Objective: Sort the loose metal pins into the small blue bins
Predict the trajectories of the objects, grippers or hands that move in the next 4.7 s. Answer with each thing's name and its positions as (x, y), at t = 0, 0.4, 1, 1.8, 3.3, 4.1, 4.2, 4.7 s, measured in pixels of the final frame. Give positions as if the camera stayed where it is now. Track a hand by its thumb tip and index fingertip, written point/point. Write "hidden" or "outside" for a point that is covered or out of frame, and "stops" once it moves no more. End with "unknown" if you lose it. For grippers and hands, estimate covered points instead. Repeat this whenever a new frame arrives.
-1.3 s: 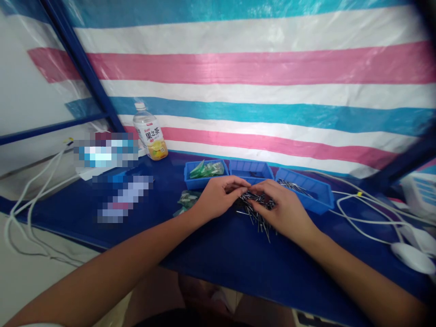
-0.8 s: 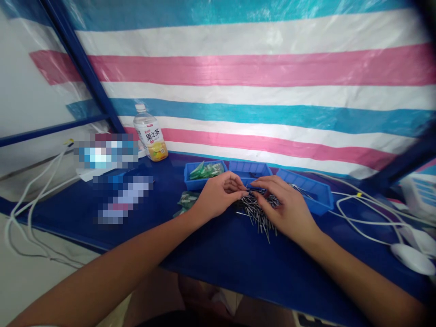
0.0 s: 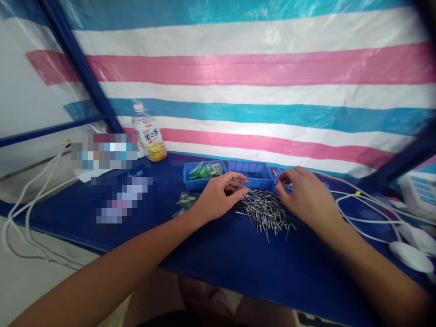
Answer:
left hand: (249, 192)/(249, 183) (246, 187)/(247, 181) (247, 188)/(248, 182) (246, 190)/(249, 191) (246, 195)/(241, 190) (247, 194)/(253, 188) (247, 196)/(255, 190) (248, 196)/(248, 190)
right hand: (278, 183)/(280, 184) (259, 197)/(256, 191) (260, 197)/(255, 198) (258, 195)/(255, 191) (258, 194)/(253, 193) (262, 193)/(259, 191) (260, 195)/(258, 195) (254, 200)/(250, 196)

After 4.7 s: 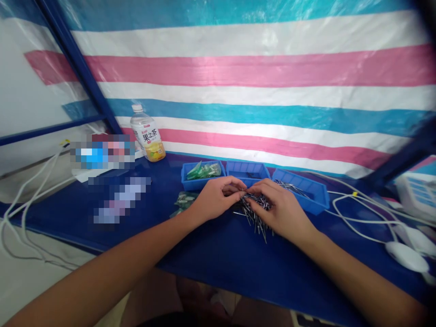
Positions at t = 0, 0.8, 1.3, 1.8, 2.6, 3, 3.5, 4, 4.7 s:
thin metal pin: (245, 192) (249, 191) (278, 180) hidden hidden hidden hidden hidden hidden
left hand: (245, 196)/(246, 191) (248, 196)/(244, 178) (240, 193)/(243, 186) (239, 194)/(242, 192) (241, 196)/(243, 194) (241, 196)/(244, 194) (241, 196)/(248, 188) (246, 196)/(248, 197) (245, 196)/(254, 188)
right hand: (252, 200)/(247, 196) (254, 196)/(253, 196) (280, 181)/(279, 180) (256, 204)/(251, 203) (258, 204)/(252, 205) (259, 202)/(252, 201) (259, 198)/(250, 189) (255, 201)/(249, 194) (258, 194)/(257, 191)

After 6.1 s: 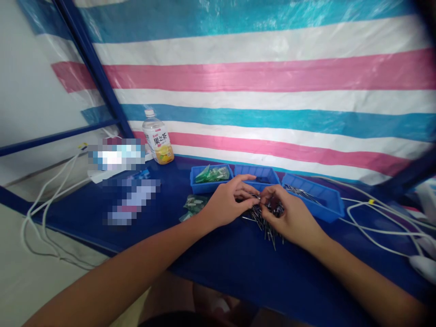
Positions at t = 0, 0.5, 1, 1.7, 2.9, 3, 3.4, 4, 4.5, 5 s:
left hand: (259, 203)/(258, 180) (258, 200)/(264, 193) (255, 197)/(249, 190) (256, 199)/(249, 194) (257, 220)/(265, 216) (256, 218)/(267, 210) (258, 216)/(262, 208) (256, 199)/(262, 188) (256, 200)/(264, 195) (257, 198)/(249, 196)
right hand: (263, 206)/(260, 198) (264, 200)/(262, 198) (261, 202)/(257, 193) (261, 203)/(256, 203) (287, 185)/(289, 180) (279, 192)/(279, 185) (265, 207)/(260, 207) (268, 199)/(262, 197) (266, 207)/(259, 205) (267, 202)/(262, 199)

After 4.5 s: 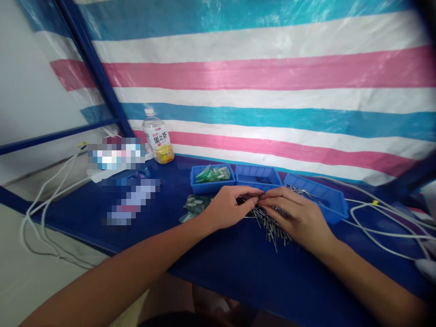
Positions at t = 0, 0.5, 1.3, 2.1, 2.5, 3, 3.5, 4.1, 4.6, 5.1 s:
left hand: (257, 201)/(266, 196) (258, 199)/(250, 197) (261, 199)/(258, 192) (258, 201)/(251, 198) (260, 206)/(254, 202) (259, 201)/(264, 193) (257, 200)/(261, 197) (264, 208)/(262, 192) (260, 200)/(266, 192) (257, 202)/(261, 196)
right hand: (267, 208)/(260, 206) (269, 204)/(264, 200) (270, 206)/(259, 191) (266, 201)/(264, 198) (266, 206)/(264, 206) (270, 201)/(266, 199) (265, 206)/(261, 202) (266, 209)/(268, 206) (270, 201)/(266, 201) (266, 205)/(259, 202)

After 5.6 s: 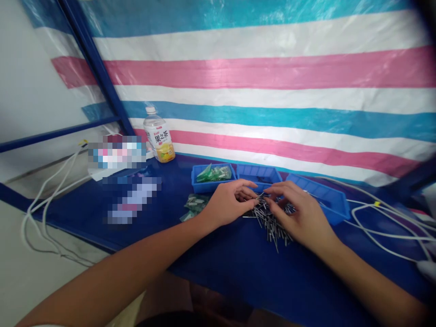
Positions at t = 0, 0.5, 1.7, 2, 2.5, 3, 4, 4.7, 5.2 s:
pile of metal pins: (271, 221) (271, 221) (272, 217) (269, 210) (263, 207) (267, 210) (262, 212) stops
thin metal pin: (261, 194) (279, 184) hidden hidden hidden hidden hidden hidden hidden
left hand: (260, 204)/(258, 191) (265, 204)/(263, 185) (277, 234)/(271, 222) (272, 247)/(273, 246) (262, 230)/(266, 229) (265, 214)/(265, 213) (250, 196)/(255, 201) (262, 202)/(261, 196) (264, 203)/(263, 189)
right hand: (271, 201)/(266, 196) (285, 192)/(284, 190) (278, 234)/(277, 220) (276, 225)/(273, 217) (265, 207)/(263, 207) (272, 199)/(271, 195) (267, 204)/(265, 203) (269, 207)/(268, 208) (271, 207)/(269, 195)

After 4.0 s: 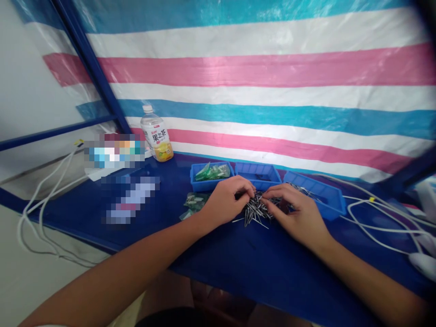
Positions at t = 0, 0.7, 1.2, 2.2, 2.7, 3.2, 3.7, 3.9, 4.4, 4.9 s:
left hand: (248, 194)/(254, 199) (260, 200)/(260, 194) (262, 200)/(262, 187) (256, 199)/(260, 185) (259, 200)/(260, 184) (265, 204)/(263, 183) (265, 204)/(270, 197) (262, 200)/(268, 195) (261, 200)/(253, 195) (261, 201)/(259, 193)
right hand: (266, 202)/(263, 200) (268, 205)/(266, 205) (269, 204)/(268, 192) (266, 204)/(260, 201) (268, 204)/(265, 202) (268, 206)/(267, 195) (269, 202)/(270, 202) (266, 205)/(268, 203) (270, 202)/(268, 196) (267, 204)/(265, 200)

